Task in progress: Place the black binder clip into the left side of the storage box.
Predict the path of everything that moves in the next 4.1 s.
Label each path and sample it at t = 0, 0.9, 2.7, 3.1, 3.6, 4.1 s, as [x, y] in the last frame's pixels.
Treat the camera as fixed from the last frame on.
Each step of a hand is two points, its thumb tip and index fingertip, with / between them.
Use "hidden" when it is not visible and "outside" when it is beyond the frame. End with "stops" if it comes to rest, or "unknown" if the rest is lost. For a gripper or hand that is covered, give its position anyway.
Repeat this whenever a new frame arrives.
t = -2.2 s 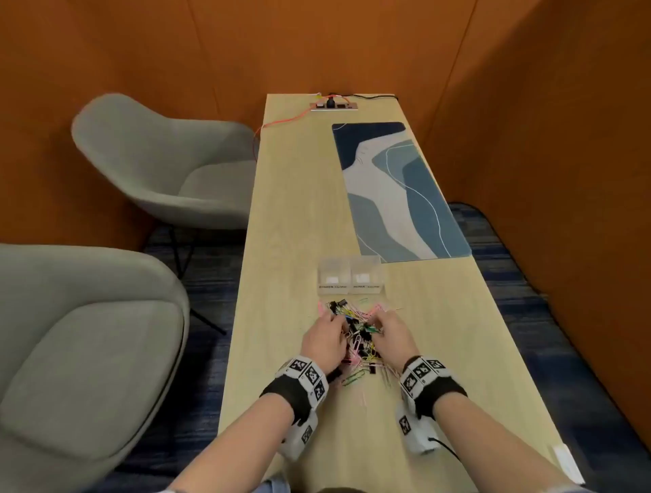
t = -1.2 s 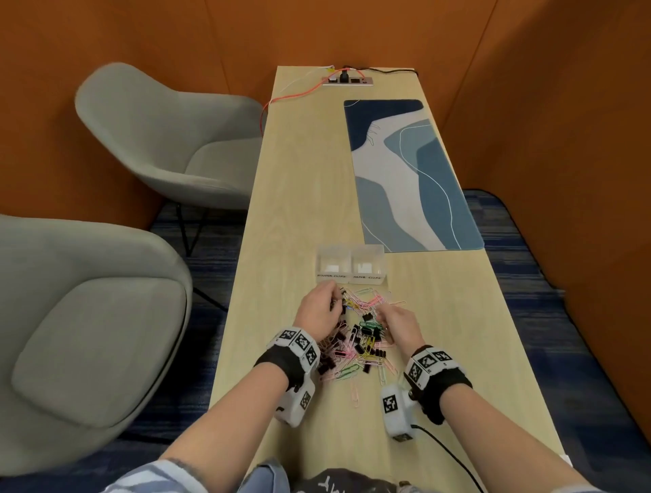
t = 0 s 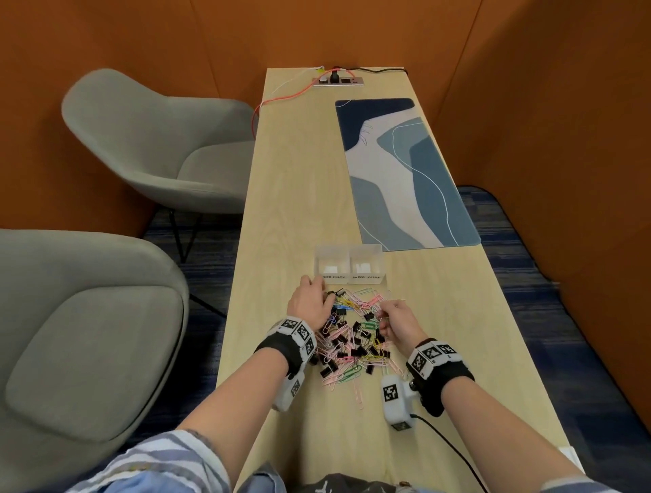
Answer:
bunch of black binder clips: [384, 316] hidden [329, 262] stops
left hand: [332, 291]/[323, 290] [315, 282]/[314, 292] [303, 270]/[311, 271] [327, 304]/[339, 288] [328, 308]/[329, 303] [325, 298]/[327, 299]
right hand: [383, 304]/[381, 310] [368, 300]/[373, 310] [344, 250]/[341, 251] [352, 297]/[341, 290] [347, 303]/[348, 295] [367, 292]/[359, 286]

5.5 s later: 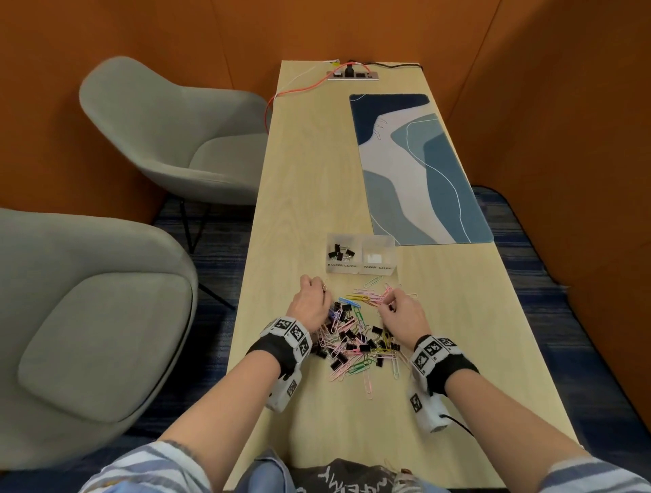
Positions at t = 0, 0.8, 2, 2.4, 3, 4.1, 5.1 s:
bunch of black binder clips: [392, 306] [394, 322] [408, 328] [391, 331] [390, 309] [348, 251] hidden
bunch of black binder clips: hidden [347, 308] [340, 300] [349, 301] [343, 246] hidden hidden
left hand: [328, 287]/[322, 290] [356, 309]/[337, 305] [351, 296]/[346, 306] [345, 296]/[341, 305] [333, 243]/[329, 251] [315, 258]/[320, 260] [328, 297]/[339, 288]
right hand: [383, 304]/[384, 308] [388, 325]/[393, 317] [400, 316]/[401, 321] [394, 334]/[391, 324] [391, 312]/[397, 320] [356, 236]/[353, 237] [378, 330]/[372, 320]

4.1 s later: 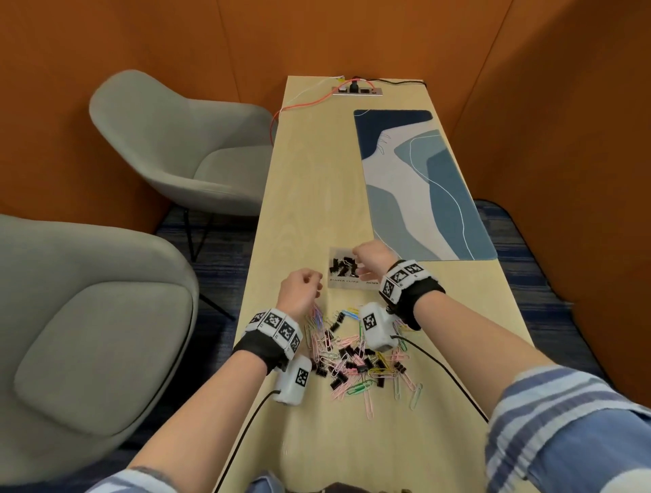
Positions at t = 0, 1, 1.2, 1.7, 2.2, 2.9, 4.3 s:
bunch of black binder clips: hidden [376, 344] [387, 338] hidden hidden [370, 336] [399, 353]
bunch of black binder clips: hidden hidden [332, 332] [342, 337] [341, 329] [333, 332] [323, 320]
left hand: [317, 272]/[322, 274] [329, 312]/[341, 303] [325, 311]/[326, 305] [341, 338]/[349, 326] [345, 331]/[344, 323] [321, 321]/[328, 320] [341, 328]/[336, 325]
right hand: [358, 251]/[356, 251] [380, 347]/[373, 337] [388, 343]/[379, 338] [381, 332]/[377, 335] [370, 346]/[372, 345] [376, 344]/[378, 343] [399, 346]/[398, 352]

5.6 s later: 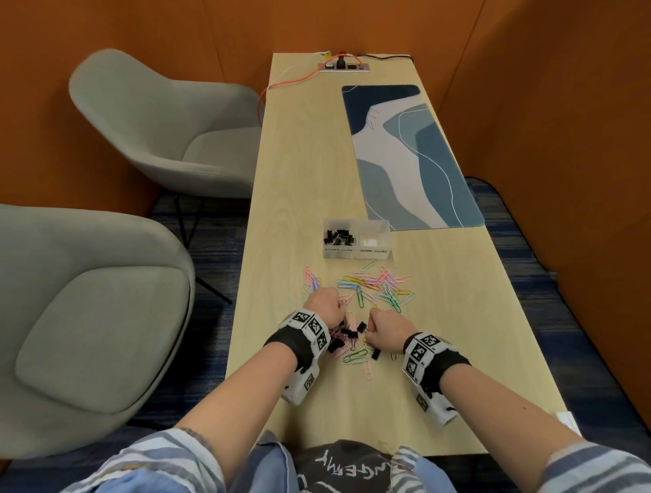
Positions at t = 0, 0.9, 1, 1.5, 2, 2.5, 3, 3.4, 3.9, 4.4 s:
bunch of black binder clips: hidden [394, 302] [391, 293] [357, 229] hidden hidden hidden hidden hidden hidden
bunch of black binder clips: hidden hidden hidden hidden hidden hidden [383, 316] [372, 324] [358, 334] hidden
bunch of black binder clips: hidden hidden hidden hidden hidden hidden hidden [349, 320] [338, 307] [328, 295]
left hand: [340, 306]/[333, 314] [334, 228]/[327, 234] [335, 228]/[330, 235] [321, 218]/[327, 223] [319, 299]/[326, 296] [330, 318]/[340, 310] [339, 325]/[349, 318] [345, 321]/[351, 314] [300, 288]/[309, 296] [333, 295]/[324, 290]
right hand: [369, 332]/[372, 327] [382, 303]/[388, 296] [381, 295]/[380, 284] [353, 224]/[352, 223] [364, 276]/[350, 275] [382, 335]/[375, 326] [386, 315]/[375, 314] [357, 332]/[361, 329] [356, 338]/[363, 330] [373, 309]/[377, 315]

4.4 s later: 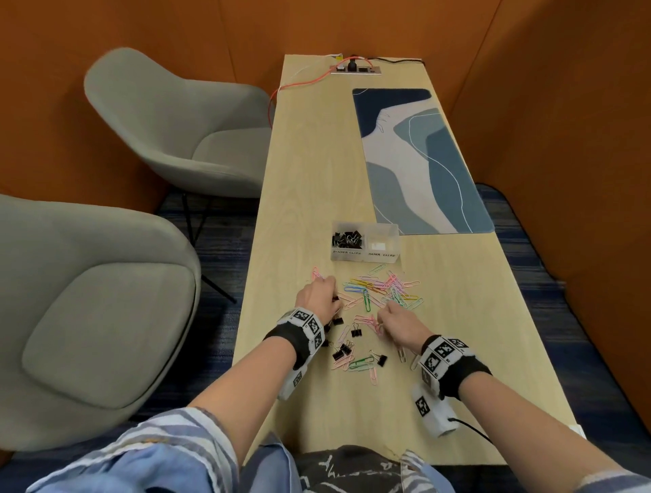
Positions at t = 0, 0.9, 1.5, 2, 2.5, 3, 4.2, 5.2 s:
bunch of black binder clips: [335, 298] [335, 296] [340, 288] [343, 270] [345, 252] [347, 234] hidden hidden
left hand: [340, 298]/[330, 292] [341, 296]/[333, 290] [338, 286]/[331, 287] [342, 284]/[331, 280] [320, 258]/[322, 266] [336, 233]/[341, 231] [322, 296]/[329, 284] [335, 294]/[336, 292]
right hand: [380, 313]/[384, 320] [357, 325]/[357, 318] [386, 317]/[386, 319] [374, 321]/[387, 330] [376, 352]/[381, 343] [380, 311]/[389, 316] [347, 288]/[336, 291] [363, 316]/[355, 322]

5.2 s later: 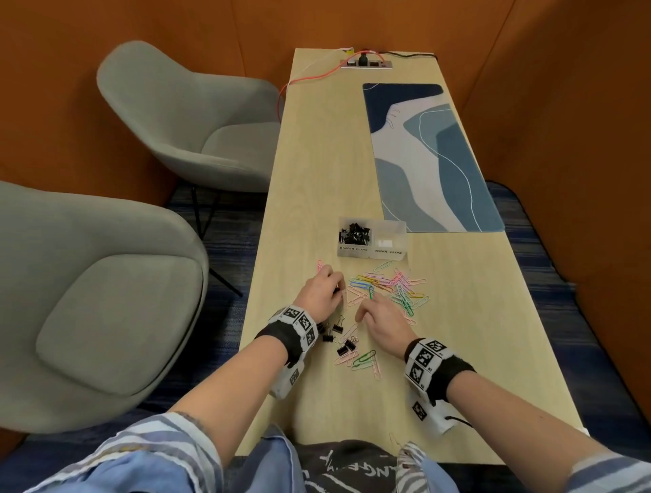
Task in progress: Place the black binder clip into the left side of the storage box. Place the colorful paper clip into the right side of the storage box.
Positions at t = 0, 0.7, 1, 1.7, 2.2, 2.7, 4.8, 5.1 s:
bunch of black binder clips: hidden hidden [359, 315] hidden hidden [376, 316] [359, 227] hidden
left hand: [341, 290]/[341, 287] [343, 281]/[345, 278] [329, 274]/[338, 268] [325, 327]/[327, 319] [330, 303]/[321, 307] [333, 311]/[330, 317] [321, 227]/[329, 233] [310, 248]/[317, 254]
right hand: [368, 312]/[360, 318] [353, 330]/[361, 331] [360, 316]/[365, 316] [340, 326]/[340, 320] [353, 308]/[356, 311] [368, 298]/[368, 308] [359, 221]/[360, 222] [369, 211]/[368, 215]

